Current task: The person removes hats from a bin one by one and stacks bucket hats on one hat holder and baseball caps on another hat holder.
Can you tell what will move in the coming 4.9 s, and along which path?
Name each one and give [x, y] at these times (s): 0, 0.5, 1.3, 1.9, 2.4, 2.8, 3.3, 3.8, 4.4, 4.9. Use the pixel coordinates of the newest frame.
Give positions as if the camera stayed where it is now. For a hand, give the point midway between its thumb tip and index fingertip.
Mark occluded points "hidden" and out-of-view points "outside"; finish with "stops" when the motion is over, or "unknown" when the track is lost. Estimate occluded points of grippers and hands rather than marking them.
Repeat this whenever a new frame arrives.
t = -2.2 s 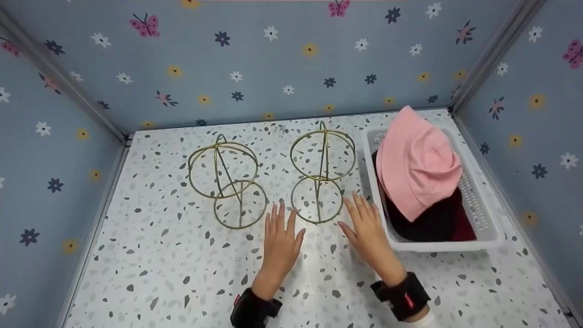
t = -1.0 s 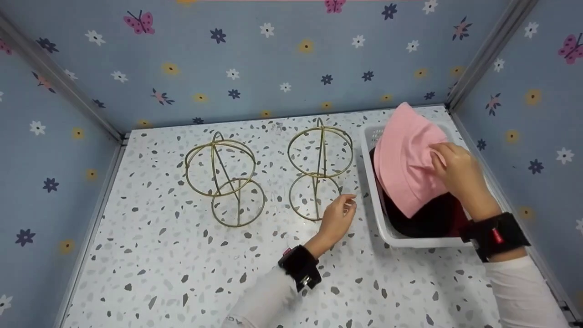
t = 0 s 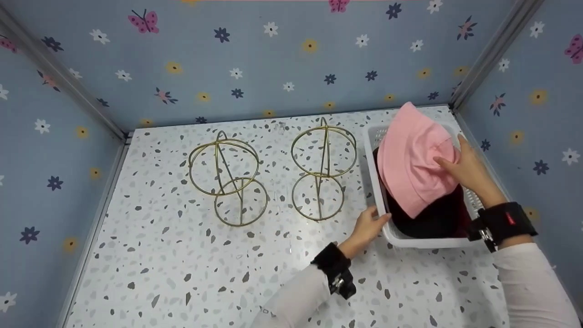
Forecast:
pink bucket hat: [417, 159] [417, 161] [417, 159] [412, 157] [415, 155] [411, 165] [395, 180] [369, 177] [350, 183] [329, 183]
left hand: [382, 207] [382, 207] [381, 207] [376, 207] [364, 196] [361, 188] [356, 192] [336, 201] [323, 202] [312, 199]
right hand: [442, 141] [436, 152] [442, 148] [440, 140] [452, 137] [457, 144] [443, 157] [412, 154] [389, 153] [382, 164]

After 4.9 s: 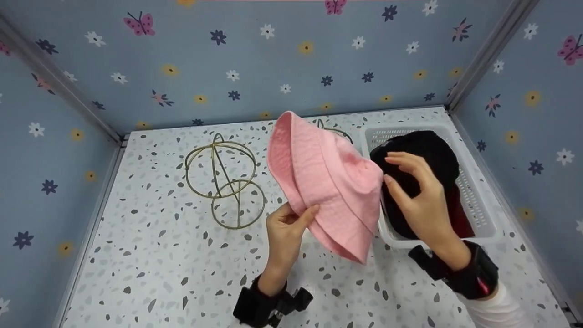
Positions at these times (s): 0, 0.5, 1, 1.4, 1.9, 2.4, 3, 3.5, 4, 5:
pink bucket hat: [326, 185] [309, 183] [313, 205] [315, 208] [304, 204] [289, 179] [271, 168] [259, 139] [246, 138] [211, 141]
left hand: [310, 201] [304, 197] [308, 198] [312, 208] [287, 214] [254, 204] [224, 197] [200, 177] [186, 156] [159, 156]
right hand: [379, 165] [324, 203] [319, 209] [319, 205] [325, 202] [335, 184] [336, 169] [333, 148] [315, 128] [267, 124]

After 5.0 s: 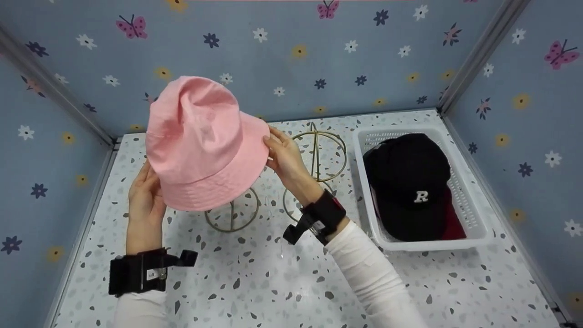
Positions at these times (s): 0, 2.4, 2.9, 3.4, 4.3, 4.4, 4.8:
pink bucket hat: [203, 144] [217, 177] [218, 185] stops
right hand: [260, 127] [253, 169] [256, 174] [255, 175] [268, 193] [269, 195] [288, 190]

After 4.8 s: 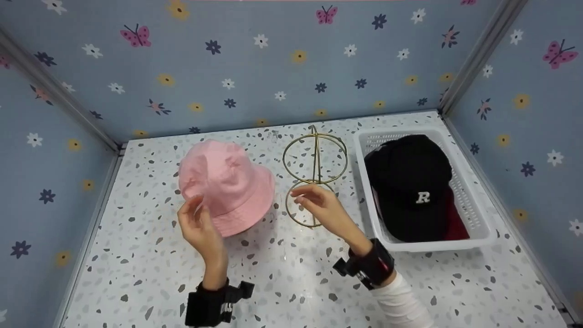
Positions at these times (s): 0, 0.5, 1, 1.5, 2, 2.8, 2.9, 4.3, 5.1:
black baseball cap with white R: [410, 186] [410, 186] [410, 186] [410, 186] [410, 186] [408, 186] [409, 186] [406, 188] [407, 172]
left hand: [196, 198] [251, 198] [307, 206] [340, 210] [353, 212] [365, 213] [366, 214] [370, 219] [362, 214]
right hand: [289, 192] [325, 176] [368, 155] [390, 145] [417, 137] [428, 140] [427, 144] [414, 163] [423, 147]

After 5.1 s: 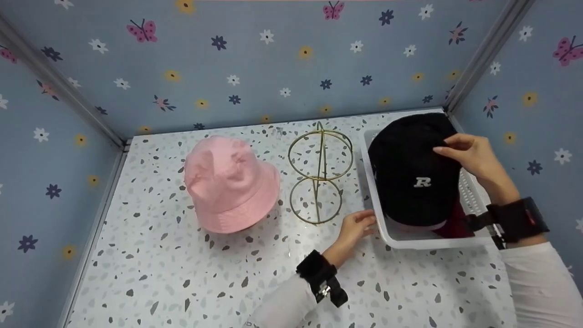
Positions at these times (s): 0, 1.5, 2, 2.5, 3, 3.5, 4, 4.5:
black baseball cap with white R: [414, 169] [387, 165] [378, 161] [366, 151] [354, 139] [341, 136] [336, 133] [332, 128]
left hand: [367, 211] [345, 197] [337, 192] [328, 185] [318, 179] [310, 175] [302, 165] [274, 121]
right hand: [430, 144] [421, 138] [422, 129] [425, 130] [402, 148] [377, 168] [374, 162] [371, 156]

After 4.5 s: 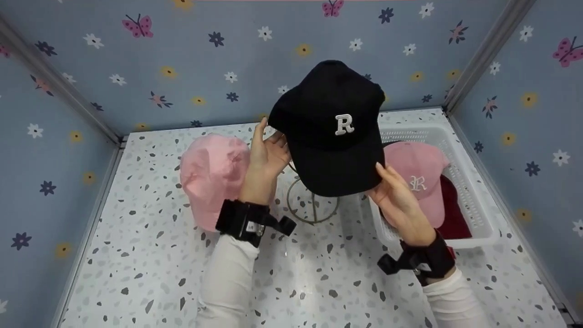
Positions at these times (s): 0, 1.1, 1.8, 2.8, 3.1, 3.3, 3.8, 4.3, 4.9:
black baseball cap with white R: [329, 128] [321, 126] [322, 143] [322, 162] [320, 167] [319, 168] [321, 170] stops
left hand: [271, 119] [266, 107] [273, 124] [276, 144] [278, 149] [279, 152] unknown
right hand: [368, 156] [357, 153] [355, 172] [352, 189] [348, 193] [348, 195] [348, 197] [349, 200] [348, 202]

